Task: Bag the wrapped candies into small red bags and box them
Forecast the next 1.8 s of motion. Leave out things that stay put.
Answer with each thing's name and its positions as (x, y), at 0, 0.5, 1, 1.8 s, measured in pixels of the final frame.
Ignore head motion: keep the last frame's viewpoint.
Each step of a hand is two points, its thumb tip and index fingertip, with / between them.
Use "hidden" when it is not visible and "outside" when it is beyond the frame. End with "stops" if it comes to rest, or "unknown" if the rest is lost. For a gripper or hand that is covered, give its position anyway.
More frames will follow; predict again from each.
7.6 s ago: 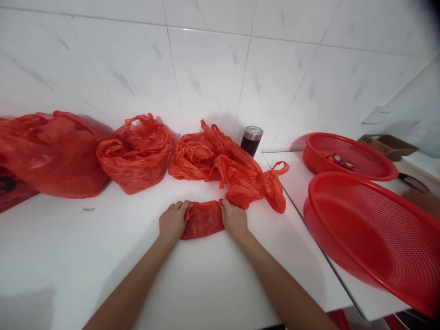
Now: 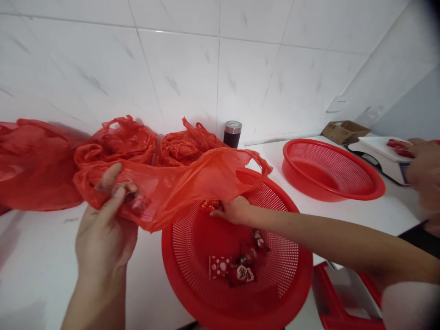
small red plastic bag: (180, 188) (175, 200) (207, 156) (192, 206)
handful of small red and orange wrapped candies: (213, 206) hidden hidden (230, 230)
left hand: (127, 189)/(121, 166) (129, 198)/(124, 177) (149, 205)/(125, 169) (159, 196)/(140, 166)

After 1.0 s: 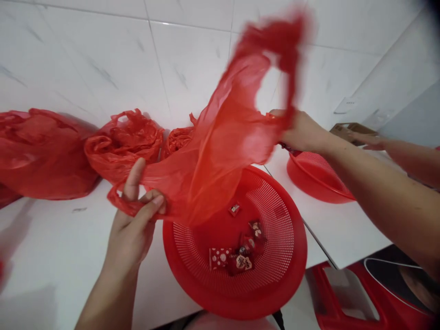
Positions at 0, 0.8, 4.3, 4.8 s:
small red plastic bag: (217, 151) (200, 200) (185, 206) (213, 171)
handful of small red and orange wrapped candies: hidden (236, 225) hidden (243, 178)
left hand: (160, 196)/(137, 161) (169, 188)/(151, 158) unknown
right hand: (274, 133)/(273, 138) (251, 231)/(260, 234) (225, 177)/(242, 176) (259, 94)/(291, 95)

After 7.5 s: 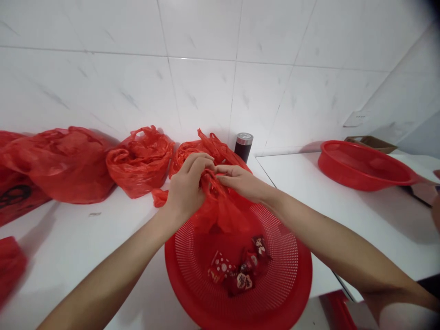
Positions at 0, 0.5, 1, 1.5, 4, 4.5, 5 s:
small red plastic bag: (219, 204) (213, 200) (218, 207) (224, 216) (13, 266) hidden hidden
small red plastic bag: (160, 197) (160, 197) (160, 197) (160, 197) (160, 197) (158, 160) (210, 175)
left hand: (205, 175)/(214, 171) (191, 195)/(196, 199) (213, 202)/(216, 204) (208, 217)/(210, 220) unknown
right hand: (215, 178)/(207, 181) (251, 174)/(252, 182) (227, 208)/(231, 194) (248, 225)/(244, 221) (250, 194)/(248, 190) (250, 198)/(246, 195) (221, 180)/(220, 175)

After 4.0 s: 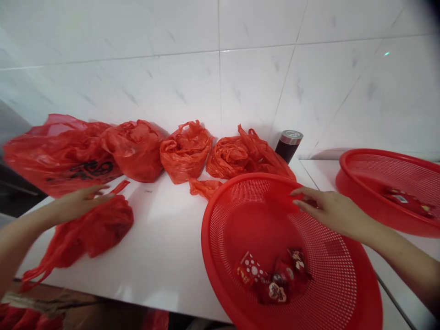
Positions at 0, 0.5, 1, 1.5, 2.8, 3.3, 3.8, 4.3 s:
small red plastic bag: (205, 188) (204, 151) (253, 176) (264, 184) hidden (258, 224) (239, 214) (261, 246)
handful of dark red and polka-dot wrapped candies: (275, 277) (275, 277) (275, 277) (275, 277) (275, 277) (244, 262) (278, 246) (264, 243)
right hand: (296, 201)/(293, 196) (299, 206)/(293, 202) (270, 181)/(267, 175) (325, 186)/(333, 190) (307, 219)/(298, 203) (254, 304)/(232, 268) (275, 272)/(264, 258) (273, 244)/(259, 242)

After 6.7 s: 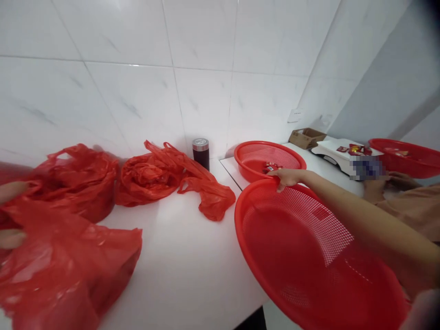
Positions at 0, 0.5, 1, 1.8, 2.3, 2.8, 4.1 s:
small red plastic bag: hidden hidden (94, 264) (82, 271) (131, 229) (146, 242) (125, 247)
large red perforated basket: (313, 257) (306, 206) stops
large red perforated basket: (268, 161) (251, 164) (238, 164) stops
handful of dark red and polka-dot wrapped candies: hidden hidden hidden hidden hidden (109, 270) (80, 288)
right hand: (278, 191)/(264, 179) (282, 175)/(271, 178) (234, 176)/(225, 174) (116, 297)/(111, 296) (175, 171)/(175, 172) (175, 187)/(171, 187) (98, 204)/(94, 193)

